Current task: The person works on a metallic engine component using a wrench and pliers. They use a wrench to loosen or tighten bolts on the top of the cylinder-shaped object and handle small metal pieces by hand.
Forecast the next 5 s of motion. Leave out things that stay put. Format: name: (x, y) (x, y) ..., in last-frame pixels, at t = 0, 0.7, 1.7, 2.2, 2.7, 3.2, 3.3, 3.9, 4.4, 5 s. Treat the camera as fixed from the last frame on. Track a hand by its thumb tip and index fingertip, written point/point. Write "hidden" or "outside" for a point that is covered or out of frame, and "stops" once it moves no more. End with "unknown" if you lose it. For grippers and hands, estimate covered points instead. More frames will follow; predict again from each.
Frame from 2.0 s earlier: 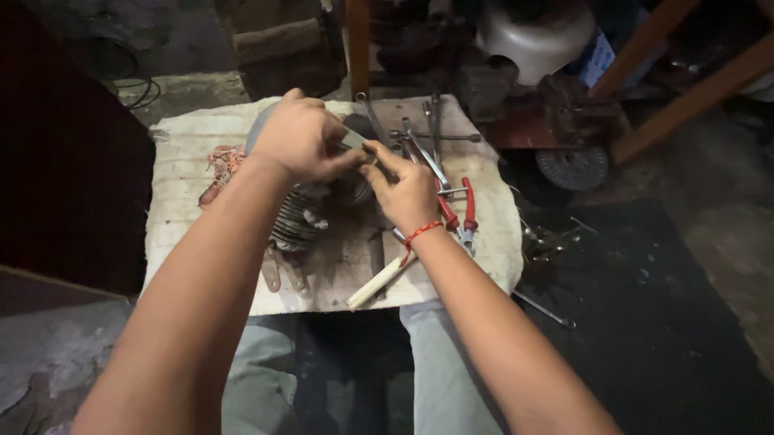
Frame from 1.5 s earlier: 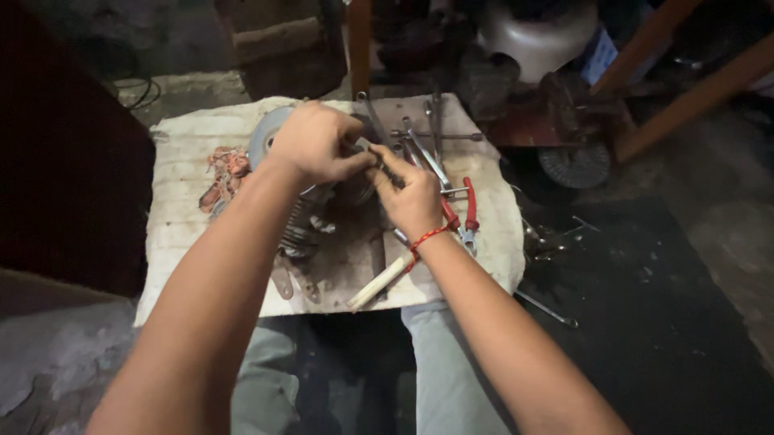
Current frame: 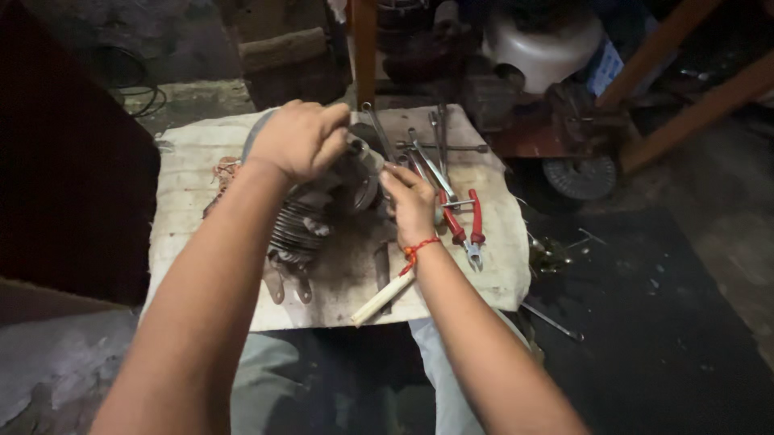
finned metal engine assembly: (312, 197) (305, 194) (301, 187) stops
left hand: (345, 137)/(337, 127) (334, 112)/(321, 112) (362, 139)/(355, 131) (367, 142)/(353, 147) stops
right hand: (385, 179)/(384, 170) (337, 179)/(344, 177) (370, 165)/(367, 147) (379, 166)/(368, 162) (383, 161)/(369, 173) (380, 157)/(372, 163) (382, 168)/(373, 162) (376, 175)/(378, 162) (380, 166)/(369, 167) (386, 158)/(367, 163)

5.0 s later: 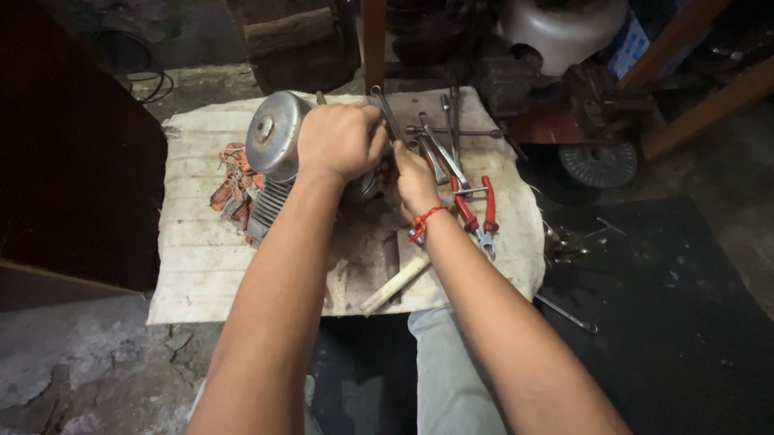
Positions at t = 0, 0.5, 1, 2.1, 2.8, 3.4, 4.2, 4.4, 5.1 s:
right hand: (400, 141)/(380, 146) (400, 139)/(387, 165) (399, 160)/(394, 146) (401, 149)/(387, 153) (404, 161)/(403, 148) (401, 156)/(407, 133) (394, 162)/(407, 138) (402, 162)/(405, 145) (388, 160)/(406, 131)

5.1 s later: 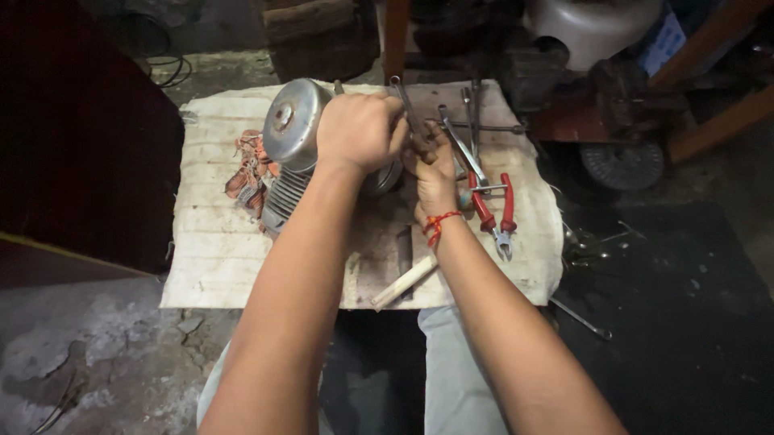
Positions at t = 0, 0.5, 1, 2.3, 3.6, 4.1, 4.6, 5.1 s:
right hand: (408, 155)/(427, 126) (413, 154)/(422, 124) (413, 153)/(416, 131) (419, 138)/(402, 141) (421, 133)/(403, 134) (420, 138)/(399, 144) (427, 126)/(401, 151) (413, 146)/(400, 144)

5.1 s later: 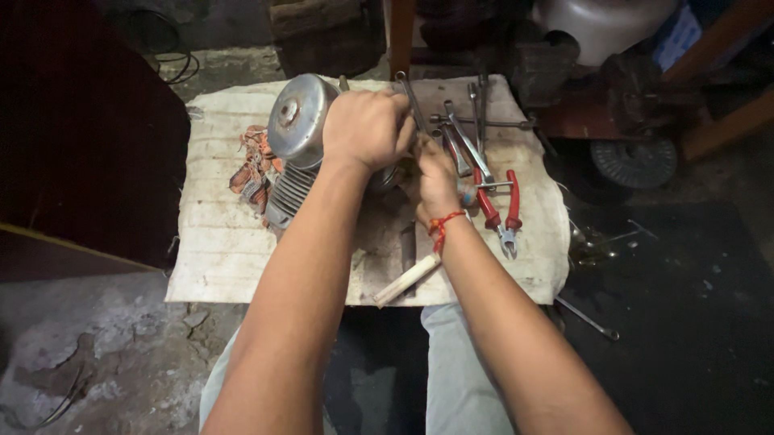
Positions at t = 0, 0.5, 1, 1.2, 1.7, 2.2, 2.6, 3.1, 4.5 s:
long silver ring wrench: (416, 114) (416, 114) (416, 114) (416, 114) (416, 114) (419, 137) (431, 138) (429, 150) (438, 202)
small bottle with red nozzle: (466, 196) (466, 196) (472, 189) (476, 186) (485, 176) (472, 170) stops
right hand: (421, 141)/(408, 138) (422, 135)/(405, 133) (428, 134)/(411, 147) (446, 149)/(449, 142) (432, 188)/(437, 152) (429, 197)/(433, 168) (442, 180)/(445, 163) (445, 192)/(448, 176) (436, 229)/(418, 231)

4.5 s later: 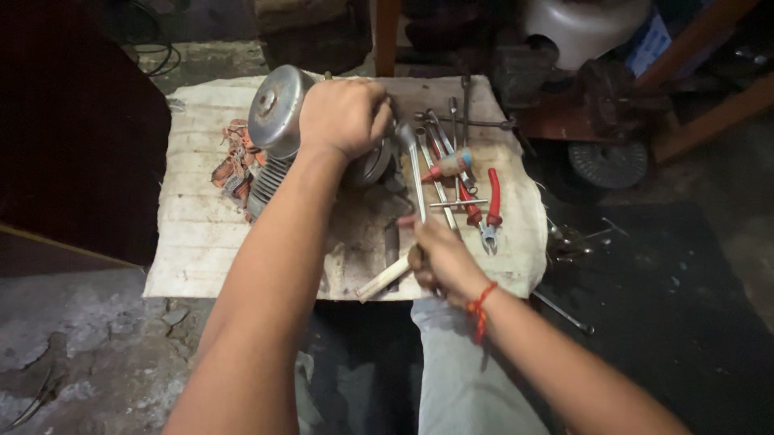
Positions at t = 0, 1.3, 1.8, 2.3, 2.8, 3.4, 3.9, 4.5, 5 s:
finned metal engine assembly: (312, 143) (311, 143) (312, 142) (311, 142) (313, 143) (313, 145) (327, 153) (331, 159) (335, 168)
long silver ring wrench: (418, 193) (444, 173) (409, 204) (403, 208) (479, 199) (439, 198) (453, 200) (449, 204) (445, 209)
left hand: (387, 106)/(374, 108) (379, 99)/(370, 100) (382, 102)/(372, 104) (382, 101)/(371, 101) (387, 109)/(377, 110) (392, 117)/(376, 117) (368, 134)/(378, 94) (361, 98)/(340, 77) (356, 117)/(351, 105)
right hand: (420, 224)/(403, 226) (462, 182)/(417, 187) (403, 253)/(389, 215) (400, 264)/(392, 215) (495, 172)/(462, 183) (446, 203)/(437, 186) (409, 212)/(404, 199) (402, 221)/(402, 209) (403, 217)/(398, 203)

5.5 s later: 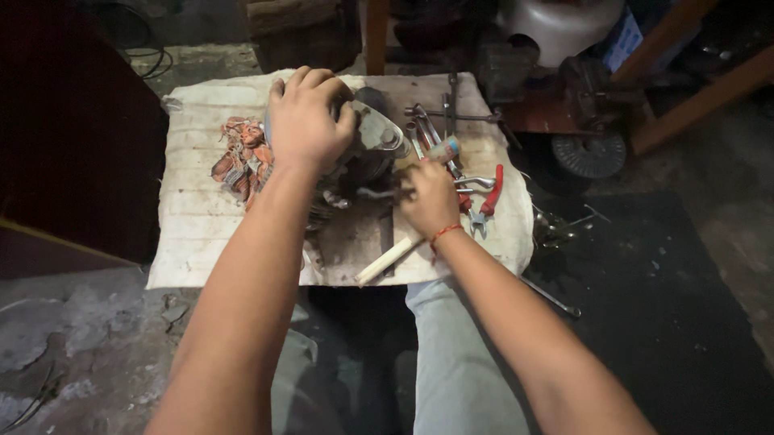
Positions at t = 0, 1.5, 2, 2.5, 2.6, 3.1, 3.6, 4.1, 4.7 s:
left hand: (347, 108)/(343, 96) (352, 111)/(347, 101) (349, 106)/(348, 98) (334, 93)/(334, 90) (334, 92)/(334, 89) (333, 93)/(333, 90) (338, 101)/(334, 95) (343, 105)/(338, 97) (344, 105)/(341, 97)
right hand: (402, 192)/(404, 174) (379, 148)/(388, 139) (405, 146)/(399, 134) (411, 209)/(407, 189) (394, 224)/(389, 206) (369, 200)/(379, 191) (393, 185)/(397, 183) (398, 126)/(399, 110) (405, 133)/(399, 124)

